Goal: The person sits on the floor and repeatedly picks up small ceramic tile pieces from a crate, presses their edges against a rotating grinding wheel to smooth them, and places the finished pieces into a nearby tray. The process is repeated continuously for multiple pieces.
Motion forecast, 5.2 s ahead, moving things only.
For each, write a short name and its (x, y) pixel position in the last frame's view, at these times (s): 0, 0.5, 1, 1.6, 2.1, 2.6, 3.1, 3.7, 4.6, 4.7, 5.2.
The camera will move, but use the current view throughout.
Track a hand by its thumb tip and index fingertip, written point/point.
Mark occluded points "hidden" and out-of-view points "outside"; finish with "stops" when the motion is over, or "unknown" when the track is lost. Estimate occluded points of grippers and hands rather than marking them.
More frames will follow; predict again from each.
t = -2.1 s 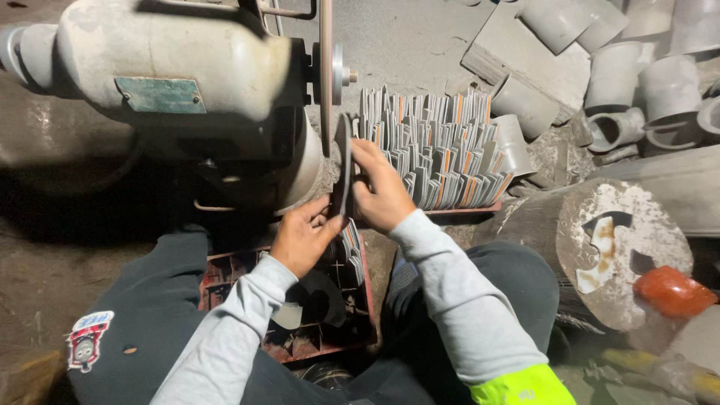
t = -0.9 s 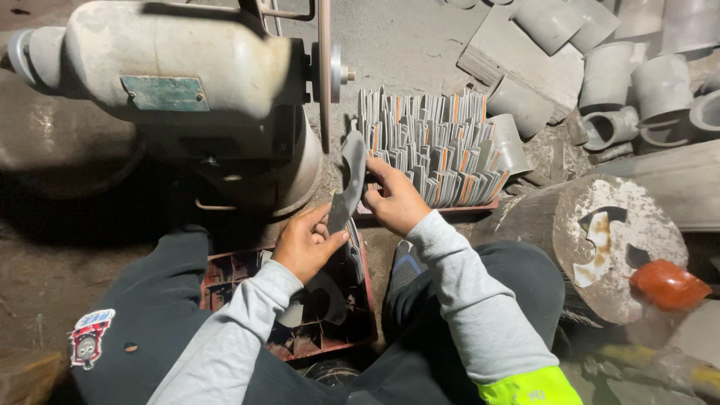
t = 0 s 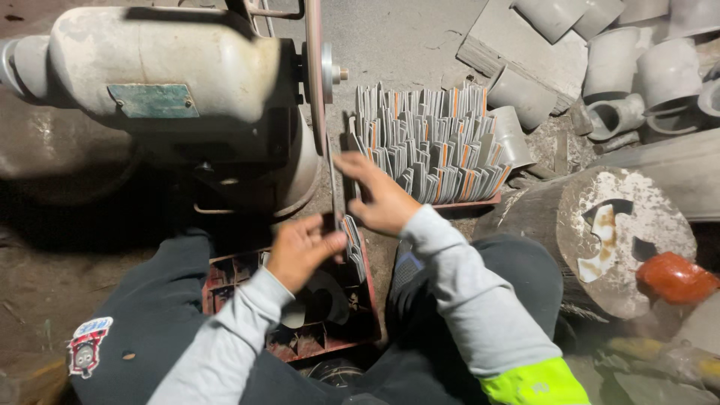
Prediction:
dark gray curved tile piece: (335, 191) (348, 203) (332, 171) (332, 198) (330, 171) (340, 191) (339, 161) (330, 180) (332, 157) (328, 162) (347, 176)
left hand: (344, 240)/(346, 228) (348, 255)/(328, 190) (350, 201)/(344, 169) (354, 254)/(332, 201) (351, 216)/(346, 183) (349, 256)/(353, 221) (342, 219)/(339, 189) (342, 229)/(345, 206) (333, 191)/(329, 181) (334, 205)/(336, 184) (343, 231)/(336, 196)
right hand: (357, 202)/(338, 158) (376, 193)/(370, 170) (350, 157)/(334, 121) (362, 193)/(339, 168) (348, 166)/(334, 141) (357, 188)/(343, 169) (349, 157)/(342, 146) (353, 181)/(333, 145) (346, 145)/(334, 108) (344, 160)/(333, 121) (360, 184)/(343, 161)

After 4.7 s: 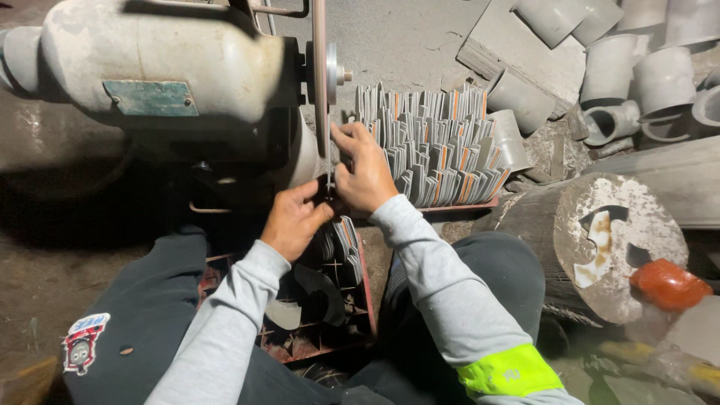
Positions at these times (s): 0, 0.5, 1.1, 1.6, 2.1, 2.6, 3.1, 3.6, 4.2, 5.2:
dark gray curved tile piece: (328, 166) (347, 181) (332, 164) (338, 196) (345, 173) (331, 182) (336, 186) (329, 183) (332, 180) (351, 178)
left hand: (334, 210)/(335, 188) (343, 236)/(336, 200) (336, 193)/(340, 183) (367, 257)/(347, 232) (347, 220)/(336, 186) (335, 209)/(341, 186) (338, 233)/(326, 193) (336, 230)/(329, 195) (337, 207)/(327, 179) (355, 242)/(330, 198)
right hand: (345, 165)/(334, 125) (360, 189)/(343, 166) (346, 159)/(334, 122) (365, 220)/(360, 193) (357, 165)/(347, 142) (350, 171)/(332, 135) (358, 190)/(339, 164) (347, 193)/(332, 165) (349, 170)/(332, 137) (361, 199)/(367, 186)

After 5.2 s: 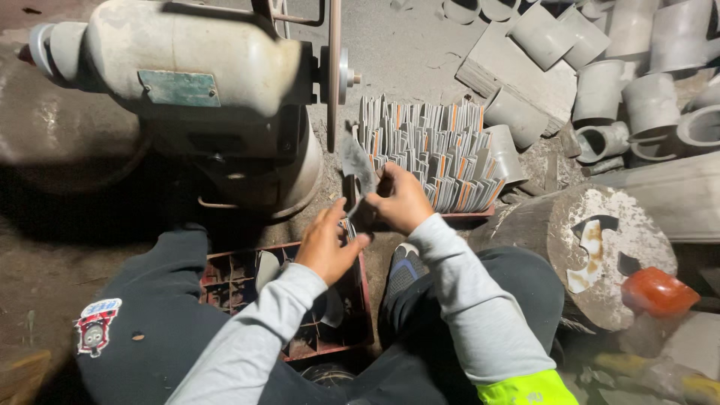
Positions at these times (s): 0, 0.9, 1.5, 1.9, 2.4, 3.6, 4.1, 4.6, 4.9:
dark gray curved tile piece: (360, 174) (344, 182) (335, 277) hidden hidden hidden hidden hidden hidden
light gray curved tile piece: (267, 273) (267, 273) (267, 273) (225, 303) (267, 289) (331, 284) (430, 146) (424, 97) (401, 161)
left hand: (361, 236)/(339, 193) (335, 239)/(336, 209) (274, 248)/(259, 222) (284, 300)/(292, 290) (280, 304)/(277, 305) (304, 262)/(311, 270) (362, 220)/(364, 204) (346, 197)/(348, 187) (336, 238)/(322, 202)
right hand: (368, 195)/(374, 184) (367, 197)/(349, 169) (337, 270)/(335, 258) (339, 265)/(336, 253) (345, 251)/(346, 235) (351, 254)/(350, 253) (363, 167)/(365, 137) (361, 150)/(349, 117) (374, 192)/(357, 166)

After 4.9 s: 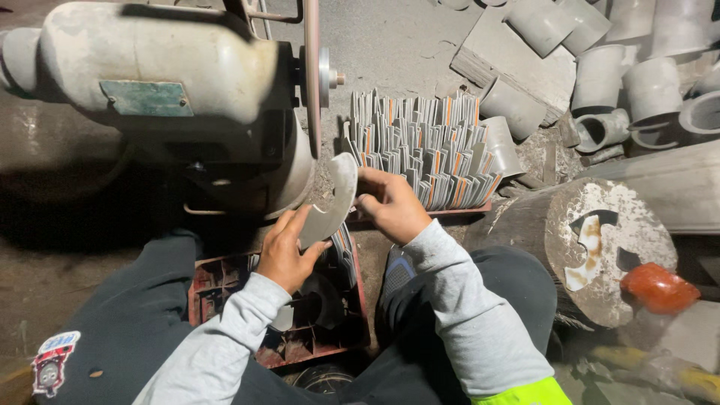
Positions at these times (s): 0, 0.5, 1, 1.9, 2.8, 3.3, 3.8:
light gray curved tile piece: (339, 202) (326, 152) (333, 202) (322, 155) (329, 143) (336, 206) (340, 203)
left hand: (322, 246)/(305, 209) (330, 190)/(331, 192) (325, 248)/(307, 209) (326, 211)/(333, 200) (333, 177)/(333, 174) (346, 261)/(333, 241) (344, 257)/(326, 183)
right hand: (357, 198)/(339, 172) (343, 146)/(331, 114) (355, 209)/(333, 183) (332, 176)/(323, 133) (344, 146)/(332, 110) (348, 249)/(330, 209) (367, 193)/(357, 171)

